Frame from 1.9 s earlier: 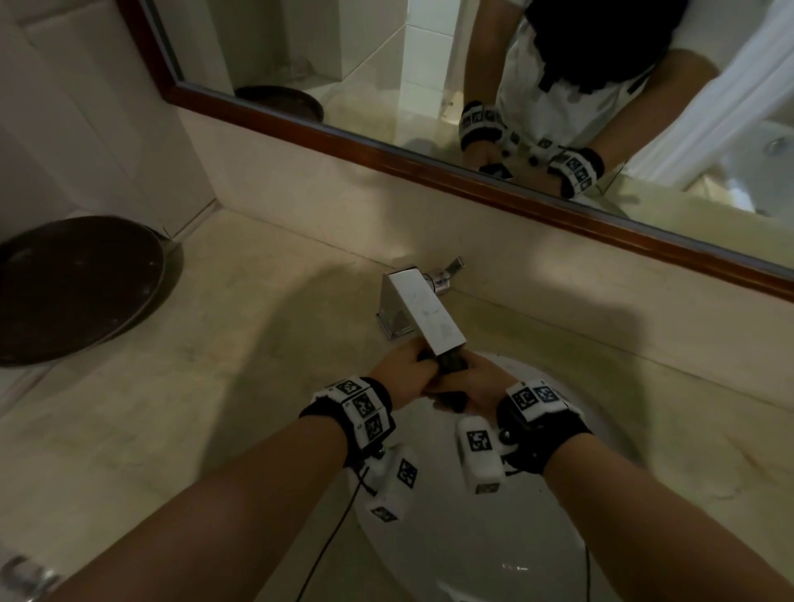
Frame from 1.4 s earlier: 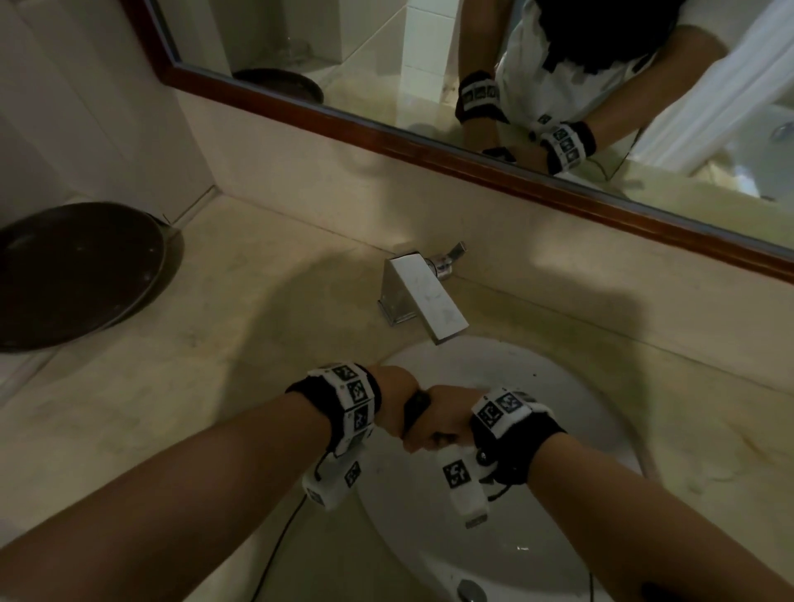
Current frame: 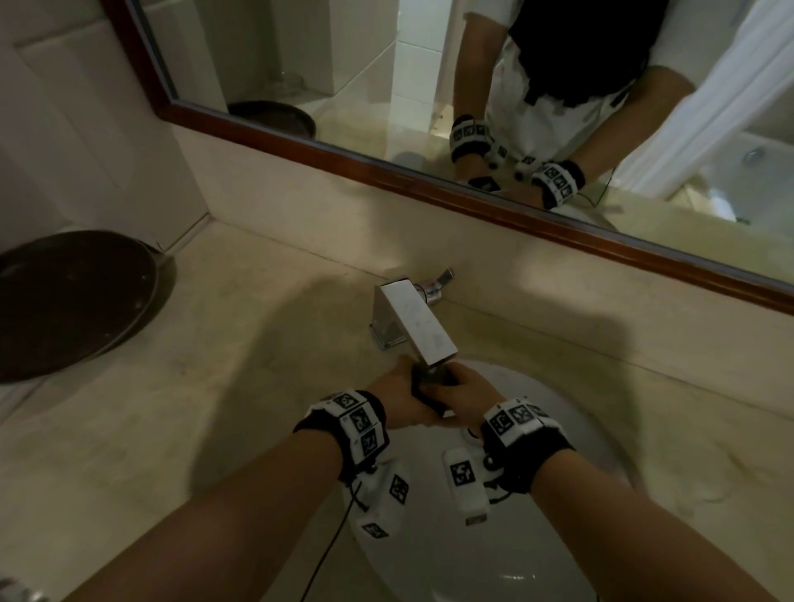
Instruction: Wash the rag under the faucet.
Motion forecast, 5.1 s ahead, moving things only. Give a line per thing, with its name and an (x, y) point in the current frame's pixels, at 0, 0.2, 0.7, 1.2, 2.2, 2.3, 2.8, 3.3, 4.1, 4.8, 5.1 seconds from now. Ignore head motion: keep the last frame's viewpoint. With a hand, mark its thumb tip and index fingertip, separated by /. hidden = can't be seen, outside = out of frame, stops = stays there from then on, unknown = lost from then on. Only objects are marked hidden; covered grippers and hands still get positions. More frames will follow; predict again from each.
dark green rag: (429, 386) (435, 408) (437, 390) (438, 384) (423, 399) (429, 398) (432, 428) (426, 412) (422, 397) (430, 397) (442, 404)
left hand: (446, 418)/(428, 375) (432, 399)/(430, 403) (431, 375)/(435, 345) (457, 411)/(431, 378) (431, 417)/(422, 397) (436, 415)/(432, 399) (426, 443)/(418, 429) (435, 439)/(431, 420) (414, 385)/(420, 345) (410, 402)/(418, 375) (439, 393)/(435, 384)
right hand: (415, 385)/(421, 371) (421, 381)/(430, 380) (430, 407)/(444, 370) (451, 390)/(442, 372) (428, 396)/(433, 381) (431, 392)/(437, 383) (425, 454)/(429, 432) (430, 420)/(432, 411) (442, 416)/(435, 383) (467, 374)/(462, 372) (462, 363)/(449, 371)

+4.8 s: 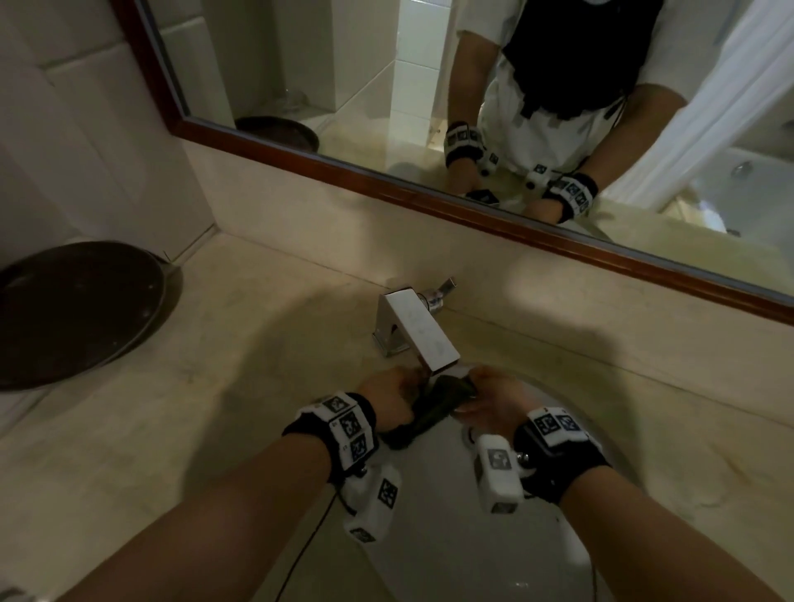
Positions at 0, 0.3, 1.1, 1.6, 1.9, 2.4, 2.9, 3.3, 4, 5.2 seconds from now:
dark green rag: (433, 403) (445, 410) (421, 408) (443, 417) (504, 473) (579, 537) (615, 559) (597, 560) (611, 589) (576, 557)
left hand: (414, 409)/(421, 382) (442, 399)/(437, 391) (410, 380)/(419, 365) (438, 391)/(443, 369) (481, 447)/(515, 430) (556, 556)/(601, 474) (586, 558)/(590, 577) (587, 577)/(584, 575) (593, 597)/(582, 570) (560, 559)/(549, 541)
right hand: (469, 381)/(464, 379) (464, 370)/(452, 377) (457, 320)/(451, 274) (497, 362)/(482, 368) (526, 415)/(485, 438) (574, 562)/(552, 549) (621, 597)/outside (595, 596)/outside outside outside/(587, 600)

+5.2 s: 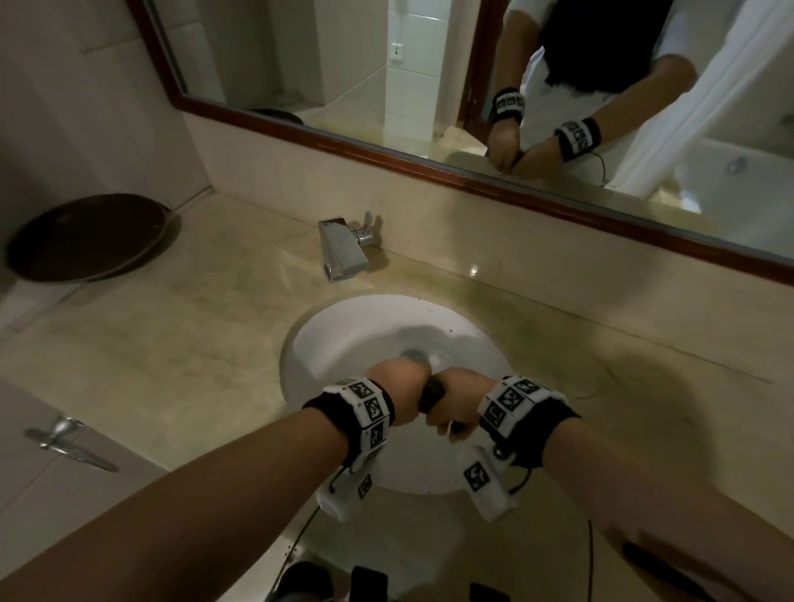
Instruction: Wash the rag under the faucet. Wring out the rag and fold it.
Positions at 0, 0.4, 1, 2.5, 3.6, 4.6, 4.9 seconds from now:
dark green rag: (432, 395) (415, 361) (407, 350) (173, 305) (107, 248) (156, 361) (101, 249)
right hand: (431, 421)/(434, 422) (421, 365)/(428, 365) (414, 356)/(420, 351) (189, 277)/(204, 289) (131, 208)/(142, 210) (194, 376)/(194, 367) (134, 196)/(140, 188)

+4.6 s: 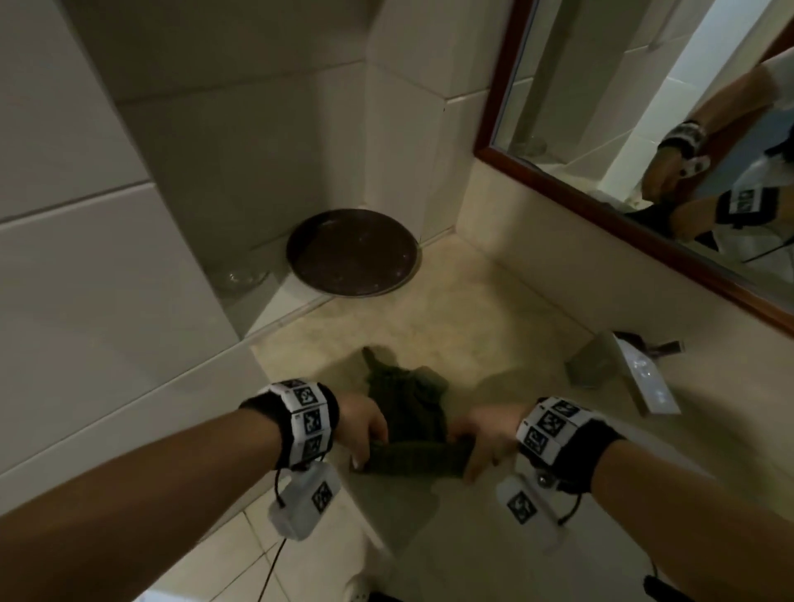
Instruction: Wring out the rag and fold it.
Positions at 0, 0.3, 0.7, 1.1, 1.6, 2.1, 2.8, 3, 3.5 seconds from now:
dark green rag: (409, 426) (424, 311) (429, 362) (428, 439) (437, 414) (428, 474) (418, 407) (415, 408) (397, 338)
left hand: (364, 459)/(383, 448) (386, 271)/(398, 261) (380, 383)/(399, 376) (379, 463)/(397, 449) (414, 435)/(418, 414) (399, 435)/(405, 440) (394, 375)/(394, 355) (388, 397)/(378, 385) (362, 328)/(362, 315)
right hand: (460, 476)/(454, 459) (483, 273)/(491, 266) (475, 394)/(477, 384) (473, 466)/(463, 457) (458, 440)/(464, 424) (468, 446)/(455, 449) (451, 389)/(455, 376) (447, 417)/(453, 400) (423, 335)/(421, 331)

